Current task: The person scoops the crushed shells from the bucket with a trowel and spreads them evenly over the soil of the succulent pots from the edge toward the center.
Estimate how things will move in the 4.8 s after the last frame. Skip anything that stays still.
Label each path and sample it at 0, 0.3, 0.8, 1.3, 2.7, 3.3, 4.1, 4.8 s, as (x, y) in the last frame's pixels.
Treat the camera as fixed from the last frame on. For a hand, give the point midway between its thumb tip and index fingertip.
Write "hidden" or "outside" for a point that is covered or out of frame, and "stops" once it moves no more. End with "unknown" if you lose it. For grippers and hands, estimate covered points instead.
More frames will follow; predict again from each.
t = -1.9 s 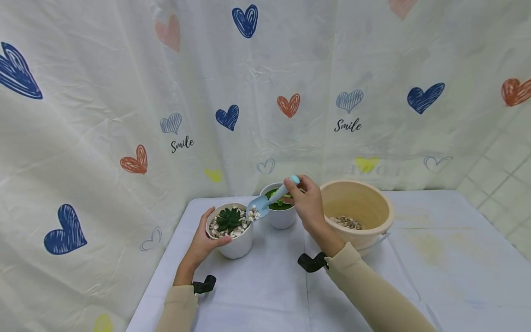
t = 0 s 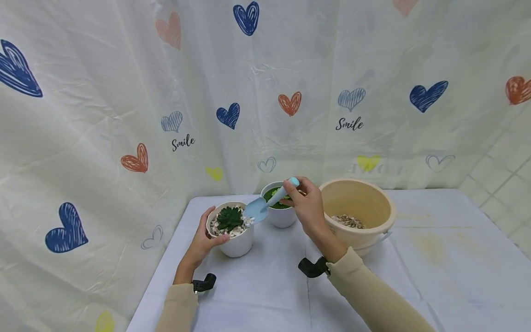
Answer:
light blue plastic trowel: (270, 201) (273, 196) (270, 195) (270, 194) (260, 206) (259, 207) (330, 183) (371, 193)
left hand: (228, 222) (228, 221) (227, 222) (226, 222) (225, 222) (225, 222) (221, 221) (272, 200)
right hand: (292, 182) (295, 177) (288, 180) (286, 179) (276, 196) (275, 199) (365, 170) (391, 179)

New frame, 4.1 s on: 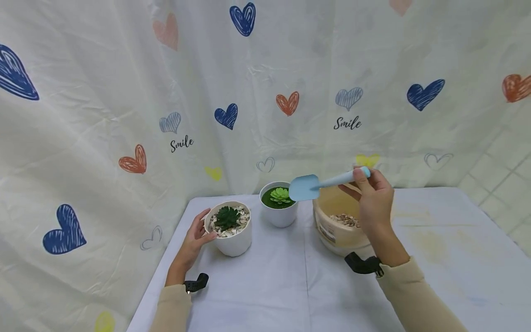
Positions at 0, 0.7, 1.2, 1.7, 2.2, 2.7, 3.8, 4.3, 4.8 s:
light blue plastic trowel: (327, 183) (369, 192) (360, 200) (357, 201) (359, 208) (353, 212) (352, 208) (351, 204) (354, 199)
left hand: (219, 221) (270, 200) (321, 204) (329, 203) stops
right hand: (362, 169) (389, 178) (367, 185) (366, 188) (365, 190) (360, 188) (368, 182) (374, 178) (380, 175)

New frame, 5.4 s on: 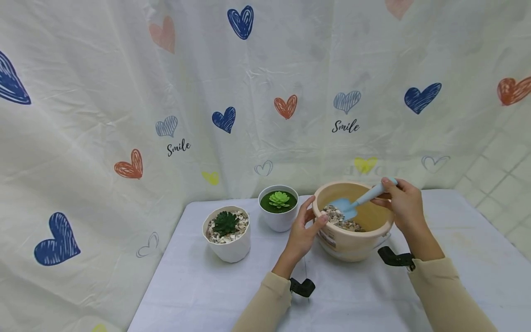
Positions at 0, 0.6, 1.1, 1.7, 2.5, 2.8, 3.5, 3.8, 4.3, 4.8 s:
light blue plastic trowel: (358, 202) (360, 199) (360, 198) (364, 195) (341, 182) (330, 182) (323, 184) stops
left hand: (328, 206) (328, 205) (328, 206) (327, 207) (286, 196) (283, 200) stops
right hand: (390, 179) (395, 179) (396, 179) (402, 178) (377, 169) (365, 169) (352, 169) (349, 167) stops

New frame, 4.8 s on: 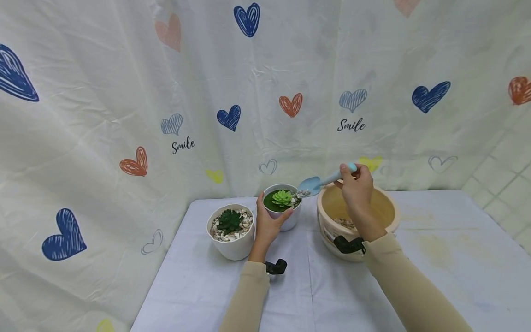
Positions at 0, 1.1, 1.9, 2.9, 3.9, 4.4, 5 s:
light blue plastic trowel: (326, 182) (325, 185) (323, 186) (326, 183) (365, 179) (368, 201) (360, 215)
left hand: (283, 200) (283, 204) (284, 205) (285, 204) (292, 196) (331, 207) (332, 206)
right hand: (353, 164) (349, 166) (346, 166) (351, 162) (396, 160) (376, 183) (365, 192)

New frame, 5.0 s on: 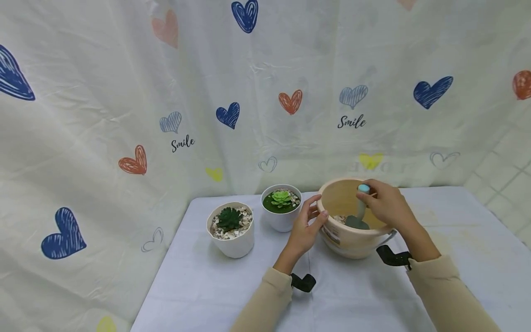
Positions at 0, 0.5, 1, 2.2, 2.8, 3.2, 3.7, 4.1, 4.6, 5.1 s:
light blue plastic trowel: (360, 213) (357, 212) (358, 203) (366, 196) (367, 195) (369, 194) (364, 180) (344, 178) (332, 179) (328, 181)
left hand: (332, 204) (332, 204) (331, 204) (331, 204) (332, 204) (328, 205) (286, 193) (287, 197) stops
right hand: (365, 190) (368, 186) (383, 176) (402, 175) (404, 174) (408, 174) (407, 164) (383, 162) (364, 160) (357, 163)

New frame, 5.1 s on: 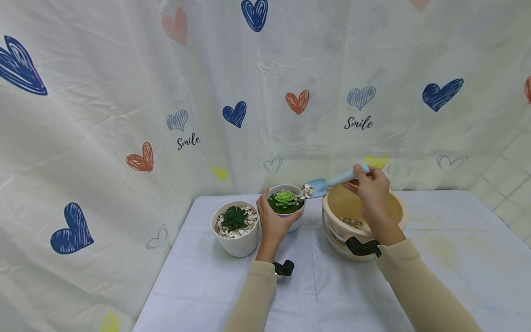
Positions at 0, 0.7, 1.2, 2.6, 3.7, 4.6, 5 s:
light blue plastic trowel: (335, 182) (330, 185) (328, 186) (329, 186) (329, 185) (359, 181) (385, 188)
left hand: (291, 199) (288, 201) (287, 202) (288, 203) (289, 204) (291, 198) (321, 202)
right hand: (365, 165) (357, 168) (354, 168) (352, 168) (354, 166) (398, 168) (416, 172)

